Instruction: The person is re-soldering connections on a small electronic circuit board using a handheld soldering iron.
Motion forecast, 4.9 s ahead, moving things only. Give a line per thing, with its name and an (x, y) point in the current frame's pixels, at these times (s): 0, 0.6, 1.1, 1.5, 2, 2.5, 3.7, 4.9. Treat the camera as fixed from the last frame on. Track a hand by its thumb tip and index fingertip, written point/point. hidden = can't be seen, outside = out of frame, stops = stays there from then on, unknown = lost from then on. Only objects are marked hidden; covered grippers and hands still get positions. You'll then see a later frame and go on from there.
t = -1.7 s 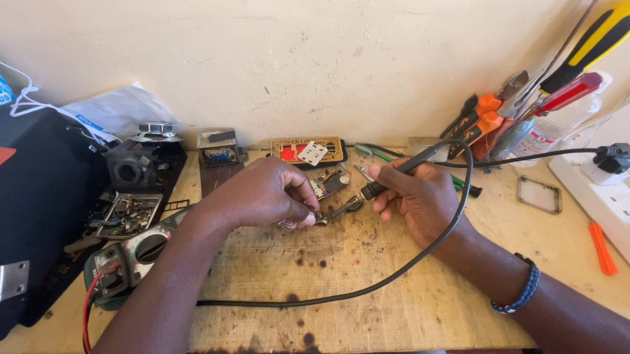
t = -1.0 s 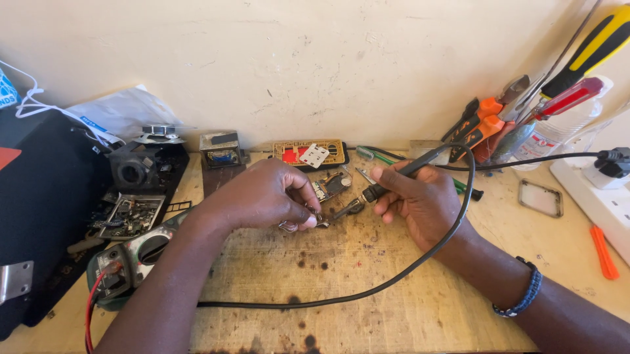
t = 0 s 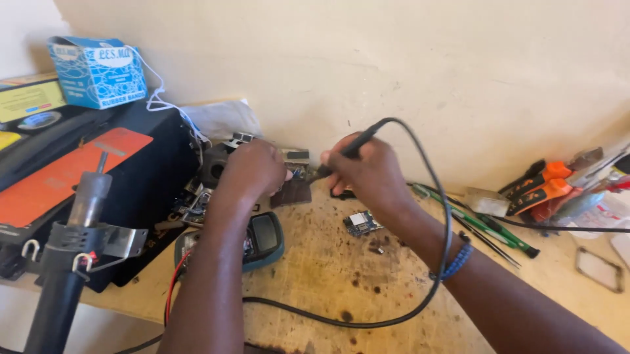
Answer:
black soldering iron: (343, 155) (467, 213) (448, 218) (445, 221) stops
coil of solder wire: (313, 211) (350, 254) stops
left hand: (280, 164)/(281, 174) (368, 249)/(368, 250) (371, 253)/(369, 251) stops
right hand: (324, 157)/(328, 159) (454, 202)/(457, 203) (435, 204)/(439, 210) stops

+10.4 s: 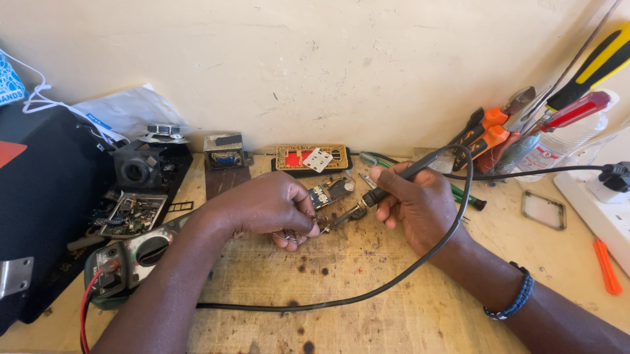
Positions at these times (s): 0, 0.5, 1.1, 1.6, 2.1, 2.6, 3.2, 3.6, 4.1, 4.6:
black soldering iron: (387, 187) (388, 189) (388, 187) (387, 188) (387, 188) (392, 184) (275, 133) (370, 117) (399, 144) (388, 162)
coil of solder wire: (293, 237) (292, 238) (293, 236) (293, 236) (293, 236) (283, 227) (250, 207) (230, 196) (226, 191) (226, 191)
tiny metal connector: (326, 229) (326, 229) (326, 229) (326, 229) (326, 229) (326, 229) (326, 229) (326, 229) (336, 213) (347, 194)
left hand: (316, 233)/(314, 231) (314, 234)/(313, 231) (315, 234)/(314, 231) (314, 234)/(313, 231) (315, 234)/(313, 231) (308, 220)/(307, 219) (214, 141)/(212, 143) (227, 205)/(240, 190) (332, 233)/(337, 226) (346, 197)/(345, 203)
right hand: (373, 169)/(379, 178) (373, 170)/(379, 179) (373, 170)/(378, 180) (371, 170)/(378, 180) (372, 170)/(379, 180) (376, 167)/(382, 176) (254, 138)/(263, 146) (347, 131)/(358, 112) (377, 150)/(364, 137) (359, 178)/(355, 156)

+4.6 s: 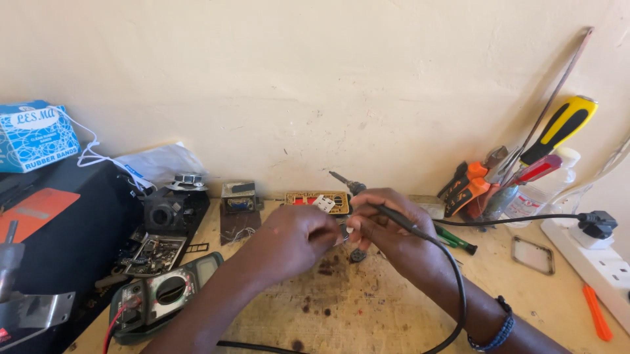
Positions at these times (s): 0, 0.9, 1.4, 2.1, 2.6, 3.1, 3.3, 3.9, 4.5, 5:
black soldering iron: (379, 206) (390, 193) (397, 186) (396, 188) (391, 188) (404, 178) (406, 176) (601, 223) (479, 180) (473, 178)
tiny metal connector: (345, 234) (355, 217) (358, 209) (356, 211) (350, 219) (340, 263) (336, 281) stops
small clear plastic flux container: (428, 207) (428, 207) (428, 207) (428, 207) (428, 207) (428, 207) (428, 207) (428, 207) (426, 205) (396, 206)
left hand: (344, 236)/(344, 242) (354, 214)/(350, 205) (356, 217)/(359, 204) (355, 218)/(358, 206) (346, 224)/(347, 217) (341, 285)/(345, 280) (335, 274)/(344, 269) (346, 224)/(344, 231) (425, 214)/(422, 195) (389, 225)/(390, 200)
right hand: (354, 220)/(351, 201) (357, 216)/(367, 194) (364, 214)/(378, 188) (362, 217)/(376, 191) (361, 211)/(370, 188) (403, 176)/(383, 163) (408, 166)/(389, 165) (618, 190)/(585, 217) (485, 152)/(472, 170) (472, 152)/(452, 176)

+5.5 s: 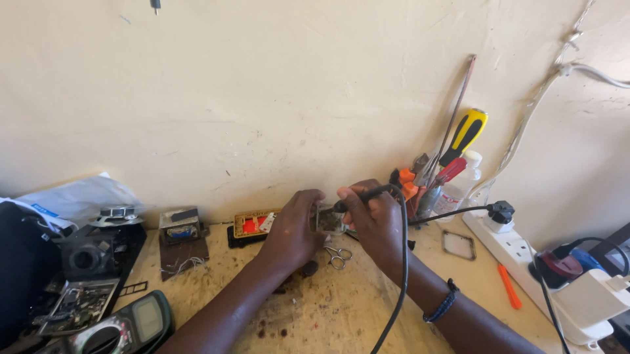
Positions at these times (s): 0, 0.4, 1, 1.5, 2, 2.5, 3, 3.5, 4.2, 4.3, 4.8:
black soldering iron: (354, 201) (349, 198) (344, 188) (300, 201) (222, 208) (225, 199) (247, 192) (263, 195) (363, 193) (364, 195) (358, 209)
coil of solder wire: (186, 265) (186, 265) (196, 268) (204, 271) (168, 254) (172, 254) (168, 253) (170, 251) (218, 237) (243, 242) (257, 271)
left hand: (325, 239)/(322, 196) (328, 240)/(324, 194) (276, 210)/(279, 206) (206, 276)/(208, 260) (175, 251)/(181, 244) (168, 241)/(173, 243) (166, 242)/(171, 247) (168, 241)/(171, 247) (225, 235)/(233, 227) (247, 237)/(254, 227) (266, 266)/(275, 267)
right hand: (345, 185)/(346, 193) (338, 188)/(343, 195) (332, 181)/(338, 181) (278, 209)/(290, 200) (212, 225)/(210, 218) (207, 223)/(204, 216) (237, 200)/(238, 196) (254, 190)/(258, 188) (343, 199)/(345, 190) (344, 202)/(345, 192) (345, 216)/(348, 206)

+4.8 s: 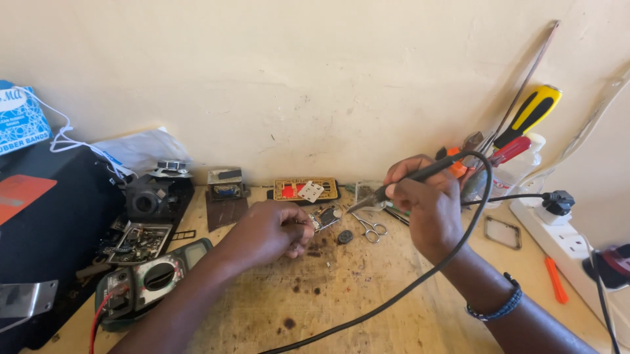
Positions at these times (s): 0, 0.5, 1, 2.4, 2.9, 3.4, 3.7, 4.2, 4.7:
black soldering iron: (402, 184) (399, 199) (398, 200) (385, 201) (379, 204) (373, 205) stops
coil of solder wire: (298, 233) (314, 250) (319, 256) (309, 241) (306, 242) (309, 242) stops
left hand: (304, 231)/(313, 233) (322, 246)/(330, 241) (330, 262)/(333, 252) (320, 248)/(325, 238) (309, 241)/(315, 237) (313, 243)/(313, 243) (315, 244)/(315, 244) stops
right hand: (387, 190)/(391, 180) (389, 201)/(393, 192) (386, 204)/(391, 195) (375, 205)/(378, 197) (369, 207)/(372, 198) (365, 206)/(367, 198) (363, 205)/(365, 199) stops

